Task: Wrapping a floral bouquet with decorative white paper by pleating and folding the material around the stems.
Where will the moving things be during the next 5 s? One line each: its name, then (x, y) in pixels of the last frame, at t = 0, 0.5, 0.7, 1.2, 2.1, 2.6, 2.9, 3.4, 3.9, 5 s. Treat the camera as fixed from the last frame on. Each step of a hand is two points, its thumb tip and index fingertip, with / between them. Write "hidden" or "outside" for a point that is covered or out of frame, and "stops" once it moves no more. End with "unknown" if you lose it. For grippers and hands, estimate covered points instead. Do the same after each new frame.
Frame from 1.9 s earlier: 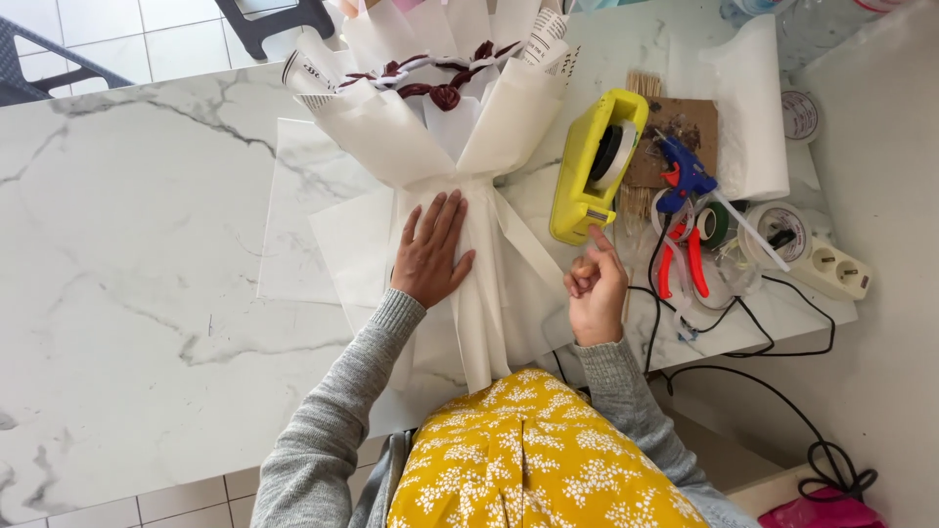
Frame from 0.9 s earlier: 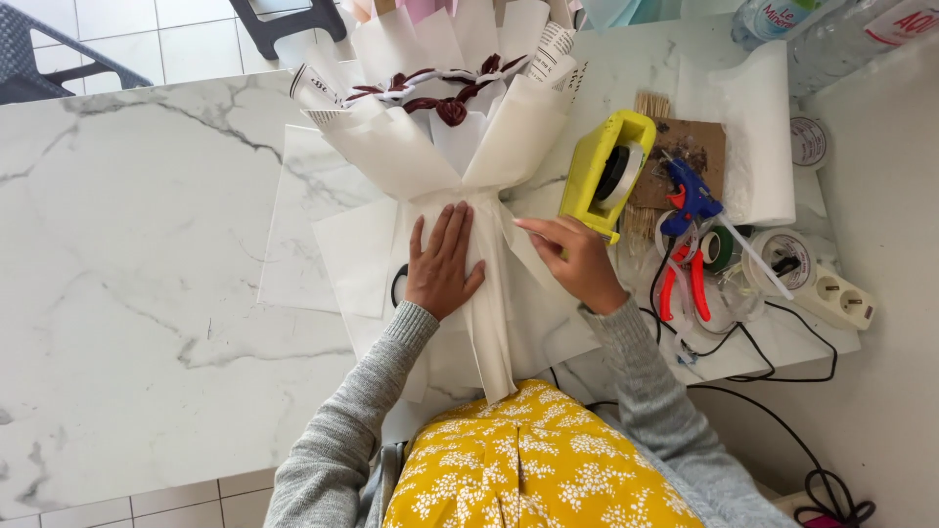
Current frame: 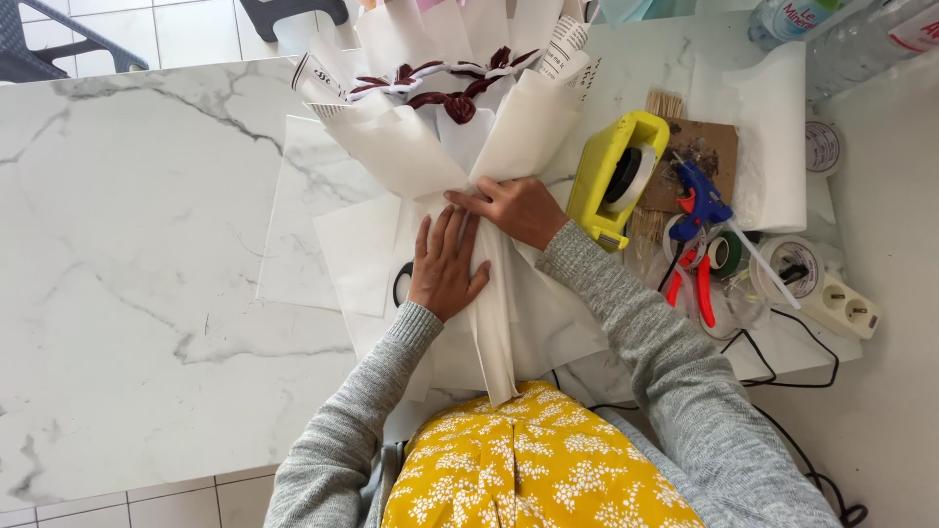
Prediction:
left hand: (486, 263)/(478, 214) (488, 261)/(477, 210) (489, 261)/(477, 209) (490, 252)/(478, 212) (425, 202)/(426, 205) (431, 207)/(425, 213) (428, 205)/(431, 210) (423, 207)/(419, 208) (431, 207)/(426, 204) (431, 205)/(430, 207)
right hand: (477, 195)/(451, 193) (477, 197)/(498, 197) (488, 207)/(472, 203) (519, 212)/(503, 196) (440, 253)/(431, 215) stops

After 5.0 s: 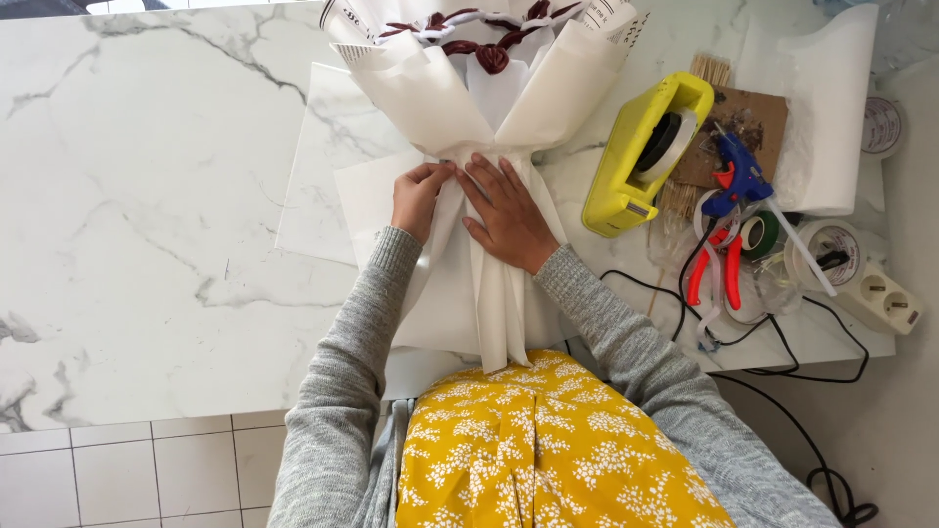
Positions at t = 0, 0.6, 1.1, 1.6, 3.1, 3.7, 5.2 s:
right hand: (460, 215)/(452, 173) (473, 208)/(459, 184) (480, 207)/(461, 184) (490, 212)/(479, 187) (612, 248)/(609, 241) (623, 221)/(625, 221) (477, 154)/(461, 162)

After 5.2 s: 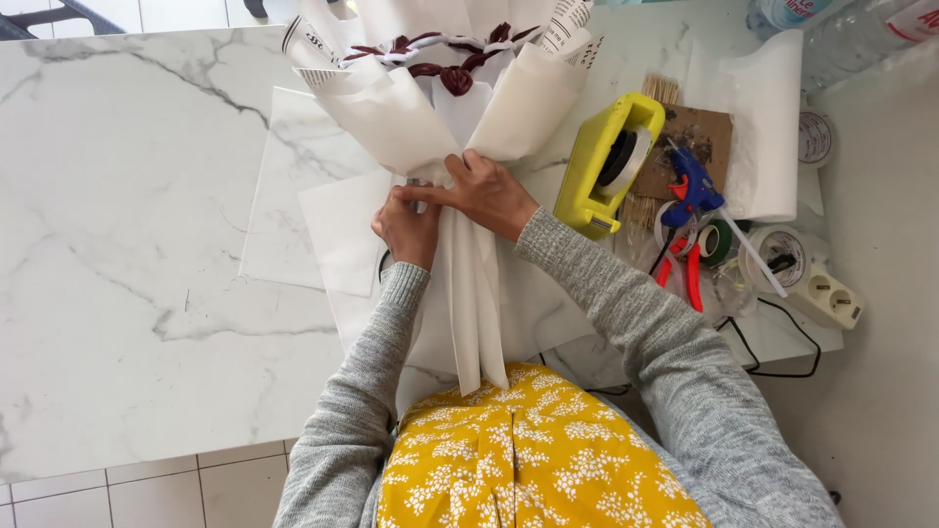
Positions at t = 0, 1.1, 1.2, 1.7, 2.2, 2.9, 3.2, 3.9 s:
right hand: (447, 179)/(431, 186) (473, 218)/(455, 184) (472, 218)/(454, 185) (473, 221)/(445, 193) (473, 222)/(445, 193) (426, 248)/(438, 191) (426, 255)/(428, 191) (452, 247)/(436, 193)

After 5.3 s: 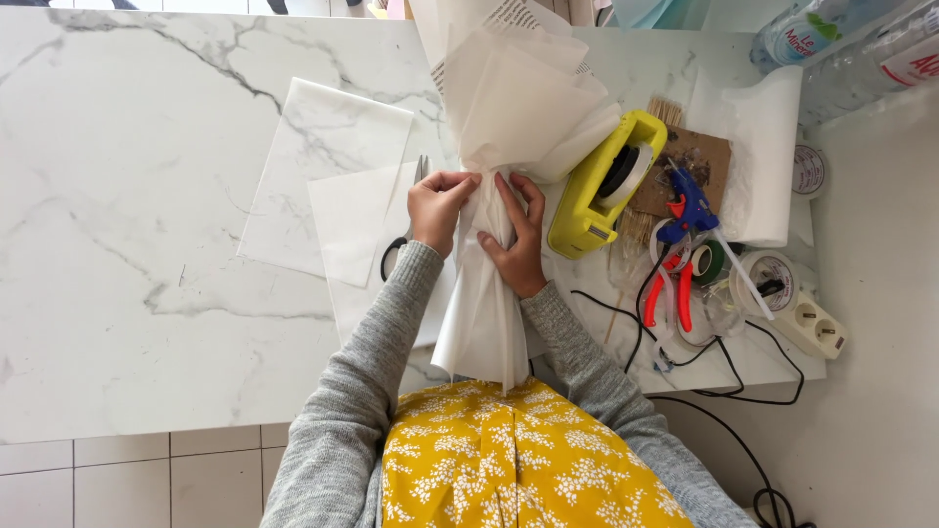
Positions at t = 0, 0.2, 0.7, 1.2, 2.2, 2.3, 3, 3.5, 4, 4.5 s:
bouquet of dark red flowers wrapped in white paper: (499, 144) (496, 143) (493, 144) (485, 144) (457, 146) (459, 150) (450, 154) (455, 150) (444, 155) (444, 157)
left hand: (482, 176)/(472, 176) (478, 177)/(468, 178) (470, 174)/(460, 174) (451, 173)/(436, 171) (433, 199)/(416, 192) (435, 206)/(406, 194) (497, 254)/(509, 210) (463, 235)/(471, 197) (376, 337)/(364, 299) (417, 237)/(404, 186)
right hand: (479, 234)/(498, 177) (480, 233)/(496, 179) (478, 235)/(496, 180) (469, 235)/(481, 182) (495, 208)/(498, 184) (511, 204)/(518, 185) (516, 250)/(516, 220) (563, 329)/(582, 308) (454, 226)/(490, 188) (413, 268)/(437, 220)

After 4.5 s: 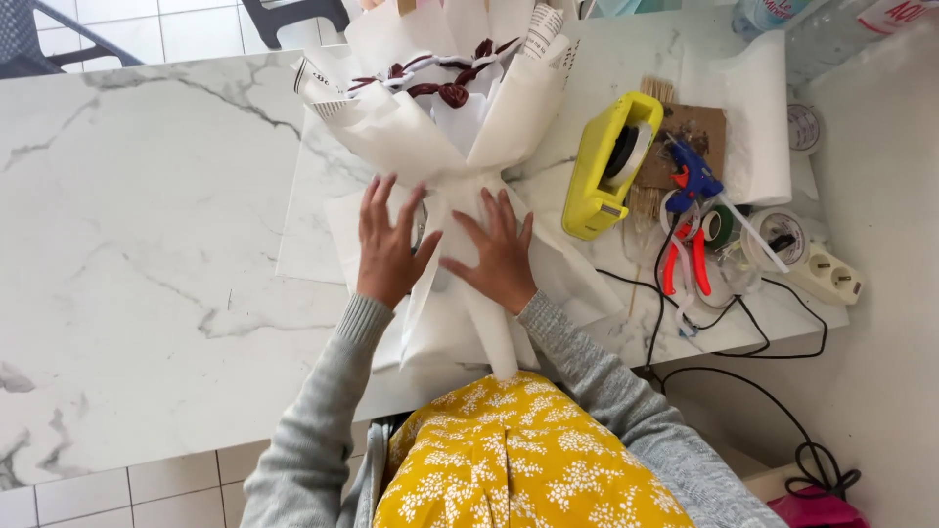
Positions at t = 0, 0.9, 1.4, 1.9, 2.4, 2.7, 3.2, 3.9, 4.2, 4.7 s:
bouquet of dark red flowers wrapped in white paper: (455, 154) (420, 189) (430, 246) (439, 249) (378, 270) (378, 270) (381, 251) (400, 214) (432, 200) (442, 192)
left hand: (439, 231)/(423, 184) (371, 276)/(302, 223) (397, 330)/(385, 303) (374, 324)/(376, 291) (365, 345)/(336, 285) (354, 313)/(339, 282) (352, 233)/(326, 176) (340, 226)/(317, 218) (384, 230)/(366, 211) (375, 234)/(366, 197)
right hand: (438, 261)/(454, 214) (477, 267)/(496, 184) (505, 293)/(477, 219) (478, 301)/(490, 222) (437, 296)/(399, 236) (444, 276)/(396, 235) (402, 357)/(442, 286) (479, 244)/(470, 188) (511, 213)/(505, 182) (554, 222)/(530, 195)

